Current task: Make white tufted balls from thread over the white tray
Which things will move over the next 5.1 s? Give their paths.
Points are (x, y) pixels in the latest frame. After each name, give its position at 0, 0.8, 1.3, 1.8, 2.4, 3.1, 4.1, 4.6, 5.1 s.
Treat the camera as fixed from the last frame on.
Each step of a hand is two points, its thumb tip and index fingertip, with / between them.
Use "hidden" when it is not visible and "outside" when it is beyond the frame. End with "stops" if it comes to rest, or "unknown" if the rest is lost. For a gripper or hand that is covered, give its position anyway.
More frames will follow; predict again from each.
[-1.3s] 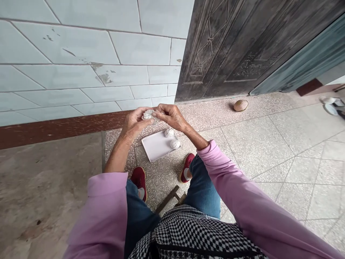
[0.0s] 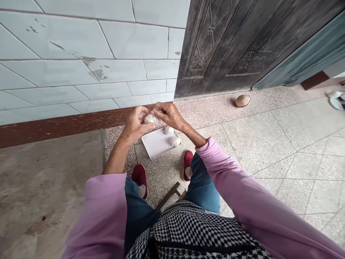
large white thread ball: (150, 119) (141, 109) (135, 108) (137, 112) (151, 119) (149, 115) (147, 116) (145, 121) (148, 113)
left hand: (156, 124)/(147, 114) (147, 116)/(138, 102) (136, 105)/(132, 103) (141, 108)/(134, 108) (153, 120)/(152, 112) (155, 119)/(148, 111) (152, 112)/(151, 114) (143, 110)/(147, 117) (151, 111)/(151, 112)
right hand: (141, 110)/(157, 115) (131, 112)/(146, 116) (140, 118)/(148, 124) (131, 122)/(149, 126) (141, 104)/(156, 109) (141, 100)/(155, 108) (137, 105)/(153, 113) (128, 112)/(147, 116) (136, 106)/(151, 110)

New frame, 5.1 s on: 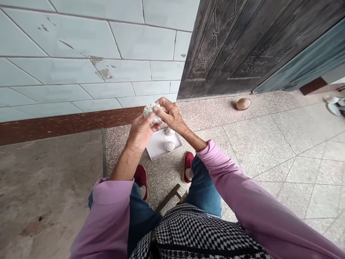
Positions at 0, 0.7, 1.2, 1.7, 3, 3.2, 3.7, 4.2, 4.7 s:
large white thread ball: (153, 113) (154, 115) (148, 114) (156, 117) (145, 111) (144, 112) (158, 124) (99, 104) (105, 114)
left hand: (157, 111)/(155, 111) (159, 109)/(157, 110) (154, 112)/(149, 112) (159, 117)/(154, 111) (151, 113)/(142, 106) (151, 113)/(140, 108) (160, 125)/(158, 118) (101, 106)/(105, 105) (100, 115)/(101, 108)
right hand: (143, 105)/(156, 110) (146, 99)/(157, 110) (157, 108)/(163, 111) (152, 103)/(164, 110) (147, 121)/(154, 126) (141, 127)/(155, 131) (152, 109)/(165, 115) (159, 106)/(170, 111) (155, 103)/(153, 100)

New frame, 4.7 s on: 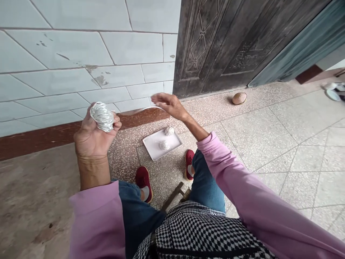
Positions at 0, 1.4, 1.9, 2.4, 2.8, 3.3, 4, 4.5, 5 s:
large white thread ball: (102, 117) hidden hidden (45, 140) (132, 111) (132, 110) (151, 114) (144, 114) (146, 111)
right hand: (150, 104)/(148, 101) (184, 111)/(184, 115) outside/(152, 16) (200, 99)/(200, 107) (138, 108)/(137, 110) (140, 118)/(147, 123) (146, 108)/(155, 115) (143, 114)/(154, 120) (146, 112)/(152, 117)

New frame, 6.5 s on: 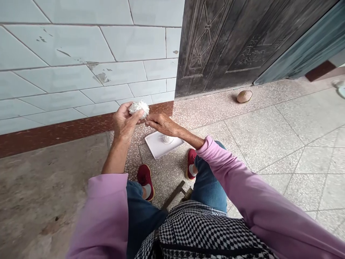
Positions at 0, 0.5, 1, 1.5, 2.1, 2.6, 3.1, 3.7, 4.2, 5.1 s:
large white thread ball: (139, 110) (152, 122) (155, 121) (144, 111) (152, 121) (148, 113) (146, 113) (80, 99) (96, 104) (134, 112)
left hand: (145, 110)/(136, 104) (156, 121)/(155, 116) (160, 121)/(157, 116) (145, 111)/(138, 106) (156, 125)/(153, 117) (149, 115)/(144, 106) (154, 118)/(143, 110) (80, 102)/(82, 102) (96, 104)/(87, 109) (143, 112)/(130, 107)
right hand: (144, 123)/(151, 127) (143, 112)/(157, 118) (144, 106)/(158, 113) (146, 109)/(154, 116) (145, 110)/(158, 116) (147, 112)/(156, 120) (145, 114)/(156, 120) (156, 101)/(161, 108) unknown

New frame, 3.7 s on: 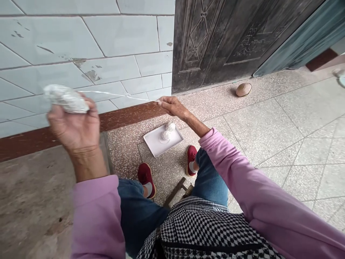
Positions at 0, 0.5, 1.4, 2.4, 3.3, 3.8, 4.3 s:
large white thread ball: (67, 99) (87, 105) (128, 111) (45, 109) (117, 104) (128, 106) (143, 112)
left hand: (66, 103)/(70, 103) (86, 105)/(77, 110) (138, 111)/(125, 105) (50, 98)/(43, 109) (118, 106)/(106, 105) (135, 104)/(120, 101) (146, 116)/(134, 107)

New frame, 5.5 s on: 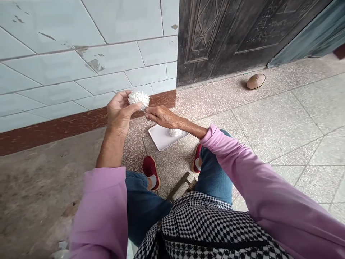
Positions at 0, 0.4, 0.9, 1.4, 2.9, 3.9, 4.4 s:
large white thread ball: (139, 100) (151, 110) (144, 100) (155, 106) (146, 100) (146, 99) (144, 105)
left hand: (144, 104)/(132, 95) (155, 116)/(146, 104) (146, 102)/(136, 95) (157, 112)/(149, 101) (149, 101)/(135, 96) (149, 100)/(136, 97) (155, 109)/(135, 102)
right hand: (142, 118)/(151, 120) (143, 88)/(159, 101) (146, 111)/(155, 118) (150, 85)/(162, 98) unknown

